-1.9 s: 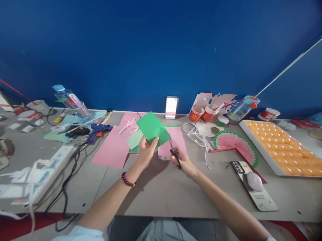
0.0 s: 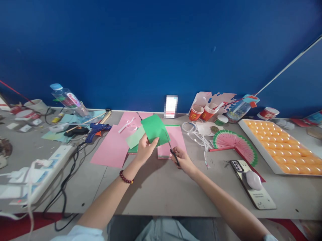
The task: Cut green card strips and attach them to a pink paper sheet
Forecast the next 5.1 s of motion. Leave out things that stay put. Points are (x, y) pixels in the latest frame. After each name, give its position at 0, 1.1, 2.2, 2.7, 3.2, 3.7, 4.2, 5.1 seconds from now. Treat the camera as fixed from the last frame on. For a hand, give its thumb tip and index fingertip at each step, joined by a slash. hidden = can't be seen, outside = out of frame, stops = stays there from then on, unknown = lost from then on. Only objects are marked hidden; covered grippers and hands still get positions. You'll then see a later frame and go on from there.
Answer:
dark green card sheet: (154, 129) (154, 130) (154, 131) (157, 134) (160, 135) stops
left hand: (159, 139)/(156, 134) (159, 138)/(156, 133) (158, 136)/(156, 140) (162, 139)/(159, 144) (163, 140)/(160, 146) stops

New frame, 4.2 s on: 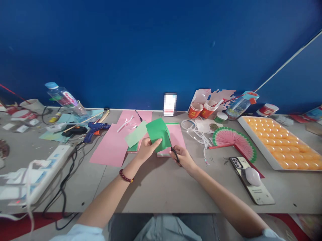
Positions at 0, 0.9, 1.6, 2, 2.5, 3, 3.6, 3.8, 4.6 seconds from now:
dark green card sheet: (158, 133) (159, 133) (157, 135) (159, 137) (160, 139) (161, 139) (162, 141) stops
left hand: (162, 140)/(156, 147) (163, 140)/(158, 145) (158, 136)/(150, 145) (161, 138)/(153, 146) (163, 140)/(151, 147) stops

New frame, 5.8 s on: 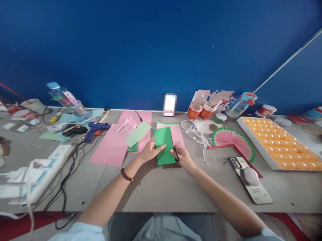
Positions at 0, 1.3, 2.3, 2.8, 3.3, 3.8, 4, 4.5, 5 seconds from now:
dark green card sheet: (164, 145) (126, 136) stops
black-handled scissors: (174, 149) (172, 148) (185, 140) (179, 140) (179, 140) (176, 143) (176, 143) (172, 140) (172, 140)
thin dark green card strip: hidden (162, 134) (170, 148) (173, 153) (170, 147) (169, 145) (169, 145) (167, 142) (161, 144)
left hand: (167, 147)/(156, 151) (161, 141)/(161, 134) (164, 149)/(168, 151) (162, 148)/(169, 150) (161, 146)/(164, 144) (161, 144)/(160, 142) (161, 144)/(160, 142) (158, 143)/(164, 141) (161, 159)/(166, 154)
right hand: (170, 149)/(176, 153) (169, 153)/(174, 156) (178, 142)/(186, 147) (176, 143)/(183, 146) (176, 144)/(183, 147) (176, 148)/(182, 147) (177, 148)/(183, 147) (179, 144)/(176, 143) (172, 157)/(166, 154)

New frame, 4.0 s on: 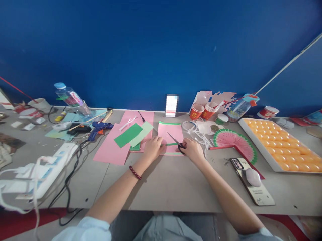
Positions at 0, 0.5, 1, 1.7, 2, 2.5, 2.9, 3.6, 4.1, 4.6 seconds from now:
thin dark green card strip: (171, 145) (169, 142) (164, 142) stops
left hand: (163, 144)/(162, 142) (160, 143)/(166, 141) (163, 159)/(167, 154) (160, 162)/(164, 154) (160, 164)/(163, 153) (156, 163)/(160, 153) (156, 160)/(158, 155) (160, 160)/(161, 153) (160, 161)/(162, 154) (156, 157)/(159, 153)
right hand: (179, 148)/(185, 147) (181, 144)/(178, 144) (174, 157)/(168, 154) (175, 159)/(168, 154) (175, 159)/(169, 155) (175, 159)/(169, 155) stops

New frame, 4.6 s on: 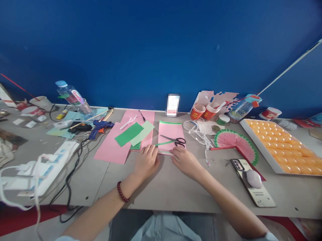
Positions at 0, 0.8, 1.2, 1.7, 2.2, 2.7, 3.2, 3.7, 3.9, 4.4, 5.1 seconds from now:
white double-sided tape roll: (190, 125) (190, 124) (196, 118) (216, 111) (218, 113) (216, 116) (175, 146) (177, 145) (177, 146) (177, 146) (181, 153)
left hand: (156, 157)/(159, 153) (162, 161)/(167, 155) (166, 163)/(169, 151) (166, 163)/(169, 151) (164, 158)/(171, 154) (164, 158)/(171, 155) (163, 157)/(167, 147) (165, 161)/(169, 152) (165, 158)/(168, 154) (164, 159)/(168, 150) (164, 157)/(164, 159)
right hand: (174, 157)/(169, 153) (193, 128)/(191, 129) (197, 124)/(195, 123) (222, 113)/(219, 114) (220, 120)/(220, 119) (215, 125)/(214, 124) (173, 154)/(172, 152) (174, 155)/(172, 153) (173, 155)/(171, 153) (173, 155)/(171, 153) (171, 158)/(171, 158)

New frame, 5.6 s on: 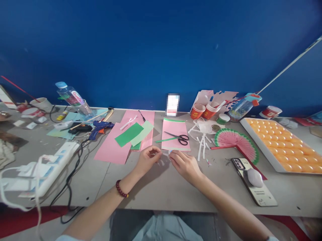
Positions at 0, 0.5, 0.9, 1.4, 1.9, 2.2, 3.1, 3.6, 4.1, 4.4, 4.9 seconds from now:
white double-sided tape roll: (179, 155) (179, 155) (180, 153) (186, 147) hidden hidden hidden hidden hidden hidden hidden
left hand: (163, 153)/(160, 154) (161, 151)/(159, 151) (161, 148)/(158, 143) (159, 157)/(164, 152) (165, 162)/(170, 155) (168, 164)/(170, 155) stops
right hand: (174, 158)/(170, 157) (175, 157)/(171, 155) (178, 154)/(172, 154) (179, 145)/(175, 147) (179, 140)/(175, 143) (178, 141)/(174, 144) (169, 145)/(167, 149) (168, 145)/(168, 150) (168, 146)/(169, 151) (170, 146)/(172, 153) (171, 148)/(174, 153)

